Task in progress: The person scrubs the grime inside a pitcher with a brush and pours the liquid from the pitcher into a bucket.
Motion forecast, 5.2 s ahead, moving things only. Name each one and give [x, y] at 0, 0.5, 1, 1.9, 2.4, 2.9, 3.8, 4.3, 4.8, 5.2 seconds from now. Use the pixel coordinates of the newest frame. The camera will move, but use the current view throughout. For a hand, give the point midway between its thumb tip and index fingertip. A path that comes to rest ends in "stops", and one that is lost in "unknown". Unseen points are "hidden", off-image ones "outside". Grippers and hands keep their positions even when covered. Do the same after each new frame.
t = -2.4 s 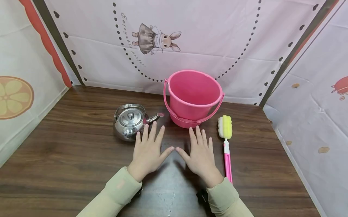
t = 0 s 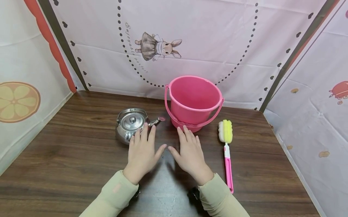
left hand: [153, 135] [150, 133] [146, 132] [140, 130] [136, 129] [134, 128] [127, 126] [123, 124] [120, 124] [114, 123]
right hand: [167, 137] [165, 136] [163, 135] [158, 135] [155, 135] unknown

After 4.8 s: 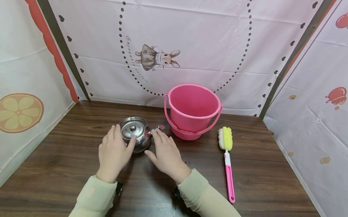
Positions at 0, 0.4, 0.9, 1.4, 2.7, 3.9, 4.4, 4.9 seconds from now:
left hand: [121, 131] [114, 130] [112, 130] stops
right hand: [143, 140] [141, 140] [139, 138] [136, 136] [128, 130] [126, 129] [125, 128] [125, 125]

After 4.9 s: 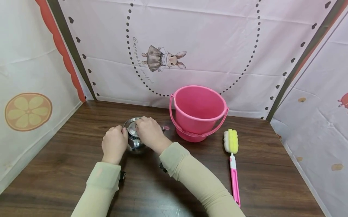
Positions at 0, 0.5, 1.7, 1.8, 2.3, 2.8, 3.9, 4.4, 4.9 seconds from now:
round steel teapot lid with knob: [136, 128] [138, 128] [144, 130] [144, 130] [148, 131] [151, 131] [158, 130] [160, 131] [162, 132]
right hand: [131, 126] [131, 125] [139, 126] [139, 126] [142, 127] [144, 127] [152, 126] [154, 127] [156, 129]

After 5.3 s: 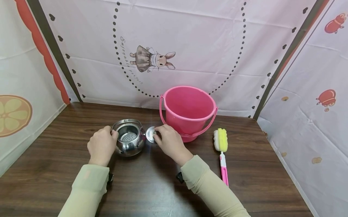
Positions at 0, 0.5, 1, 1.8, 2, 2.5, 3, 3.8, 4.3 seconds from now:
round steel teapot lid with knob: [154, 134] [156, 137] [158, 139] [162, 142] [162, 142] [166, 145] [168, 147] [173, 149] [176, 150]
right hand: [148, 132] [151, 134] [152, 136] [156, 138] [157, 139] [159, 142] [161, 144] [166, 147] [169, 148]

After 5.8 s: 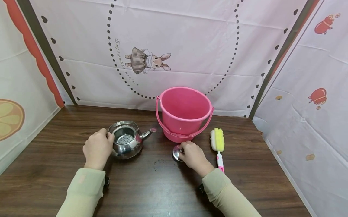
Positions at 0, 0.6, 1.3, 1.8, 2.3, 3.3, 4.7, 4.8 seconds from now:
right hand: [173, 151] [174, 151] [175, 151] [175, 152] [174, 152] [171, 152] [162, 149] [161, 148]

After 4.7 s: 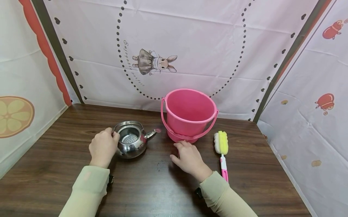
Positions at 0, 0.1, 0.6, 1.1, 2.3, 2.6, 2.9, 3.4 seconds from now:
right hand: [166, 149] [165, 149] [163, 148] [159, 148] [151, 147] [149, 147] [145, 146] [138, 146]

